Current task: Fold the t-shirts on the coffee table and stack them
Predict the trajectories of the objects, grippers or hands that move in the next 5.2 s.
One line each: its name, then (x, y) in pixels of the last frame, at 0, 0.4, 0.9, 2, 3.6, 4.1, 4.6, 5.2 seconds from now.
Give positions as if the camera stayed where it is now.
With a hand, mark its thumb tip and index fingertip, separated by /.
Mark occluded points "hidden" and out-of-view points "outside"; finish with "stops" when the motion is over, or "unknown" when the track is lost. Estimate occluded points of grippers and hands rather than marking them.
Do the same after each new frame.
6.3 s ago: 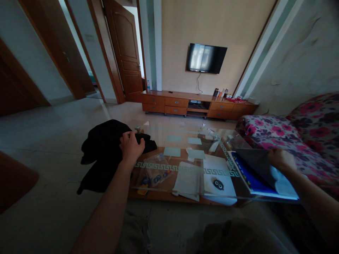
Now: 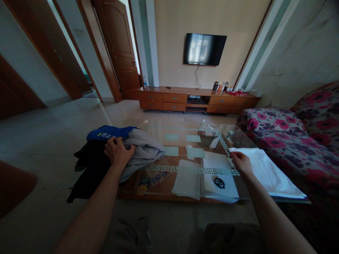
white t-shirt with dark print: (265, 173) (266, 172) (267, 171) hidden (194, 170) (212, 193) (222, 199) (213, 183)
left hand: (134, 146)/(123, 137) (137, 154)/(131, 140) (140, 147)/(135, 137) (213, 179)/(205, 175) (169, 135)/(178, 135) (184, 164)/(178, 163) (207, 187)/(204, 187) (197, 167)/(189, 165)
right hand: (232, 155)/(231, 155) (250, 169)/(251, 170) (252, 163)/(252, 165) unknown

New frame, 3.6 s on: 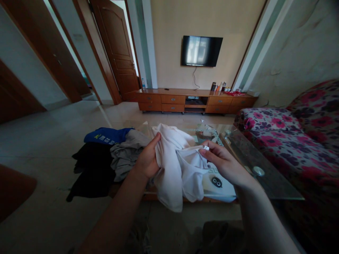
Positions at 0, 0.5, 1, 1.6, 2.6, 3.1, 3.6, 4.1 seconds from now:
white t-shirt with dark print: (179, 166) (196, 187) (205, 192) (197, 177) (183, 171) (194, 175) (192, 174) (195, 175)
left hand: (163, 135)/(172, 135) (177, 162)/(172, 162) (199, 184)/(196, 184) (188, 165)/(182, 163) (178, 152)/(172, 146) (173, 158)/(174, 148) (171, 152)/(167, 149) (165, 144)/(160, 140)
right hand: (201, 152)/(201, 156) (209, 143)/(206, 148) (210, 151)/(209, 158) (217, 145)/(217, 151) (215, 146)/(216, 154) (231, 138)/(229, 145) (236, 135)/(230, 140) (232, 138)/(228, 138)

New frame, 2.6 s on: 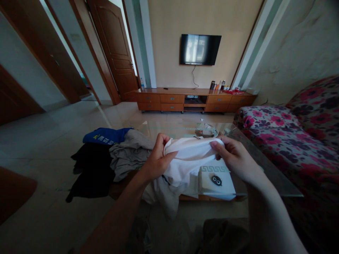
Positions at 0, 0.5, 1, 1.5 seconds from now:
white t-shirt with dark print: (180, 169) (191, 173) stops
left hand: (176, 151)/(170, 145) (172, 157)/(172, 147) (169, 151)/(165, 148) (163, 144)/(158, 140)
right hand: (212, 145)/(214, 153) (229, 136)/(226, 144) (234, 133)/(228, 139) (229, 136)/(226, 137)

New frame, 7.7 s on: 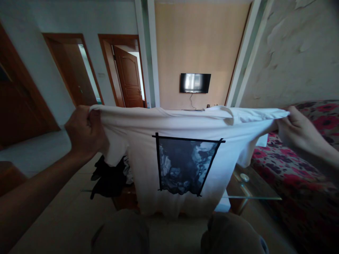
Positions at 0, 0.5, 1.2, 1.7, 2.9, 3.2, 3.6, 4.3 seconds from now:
white t-shirt with dark print: (184, 162) (188, 160) (188, 169) (188, 173) stops
left hand: (97, 112)/(99, 114) (144, 114)/(143, 119) (164, 135)/(163, 137) (167, 143)/(166, 142) (175, 142)/(176, 140) (174, 144)/(176, 142) (174, 141)/(174, 137) (178, 143)/(176, 141)
right hand: (277, 115)/(276, 123) (243, 118)/(242, 119) (215, 138)/(215, 140) (205, 145)/(205, 144) (196, 144)/(195, 142) stops

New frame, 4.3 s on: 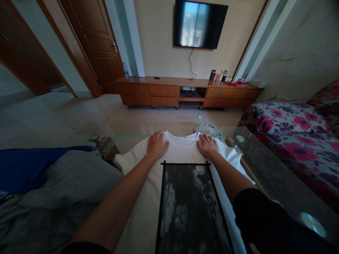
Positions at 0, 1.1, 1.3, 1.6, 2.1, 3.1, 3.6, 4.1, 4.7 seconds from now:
white t-shirt with dark print: (188, 201) (189, 203) (190, 208) (194, 225) (194, 225) (200, 223) (205, 219) (209, 216) (219, 229)
left hand: (168, 142)/(165, 135) (166, 141)/(167, 138) (165, 143)/(167, 140) (161, 175)/(161, 167) outside/(152, 229) (129, 202)/(131, 192) unknown
right hand: (198, 141)/(200, 135) (198, 135)/(199, 130) (209, 139)/(209, 134) (239, 161)/(240, 153) (240, 237)/(240, 207) (248, 239)/(249, 209) unknown

